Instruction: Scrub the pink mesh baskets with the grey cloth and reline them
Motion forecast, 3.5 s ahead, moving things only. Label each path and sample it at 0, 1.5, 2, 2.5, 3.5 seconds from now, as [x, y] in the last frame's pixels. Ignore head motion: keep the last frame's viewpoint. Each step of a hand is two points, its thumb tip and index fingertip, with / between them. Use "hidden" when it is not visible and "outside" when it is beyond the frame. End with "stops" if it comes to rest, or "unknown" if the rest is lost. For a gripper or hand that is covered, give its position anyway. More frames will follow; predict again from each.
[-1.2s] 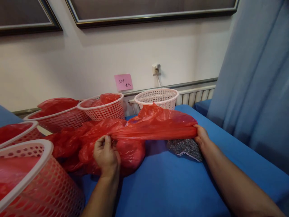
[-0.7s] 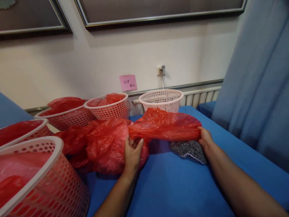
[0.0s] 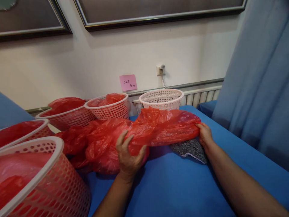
red plastic bag: [165, 127] [171, 132] [175, 144] [170, 156] [173, 140]
left hand: [144, 144]/[133, 135] [136, 136]/[130, 130] [140, 142]/[129, 126] [149, 144]/[146, 143] [144, 143]/[140, 139]
right hand: [195, 125]/[197, 124] [199, 125]/[197, 122] [208, 119]/[201, 117] [175, 146]/[176, 122] [185, 133]/[181, 132]

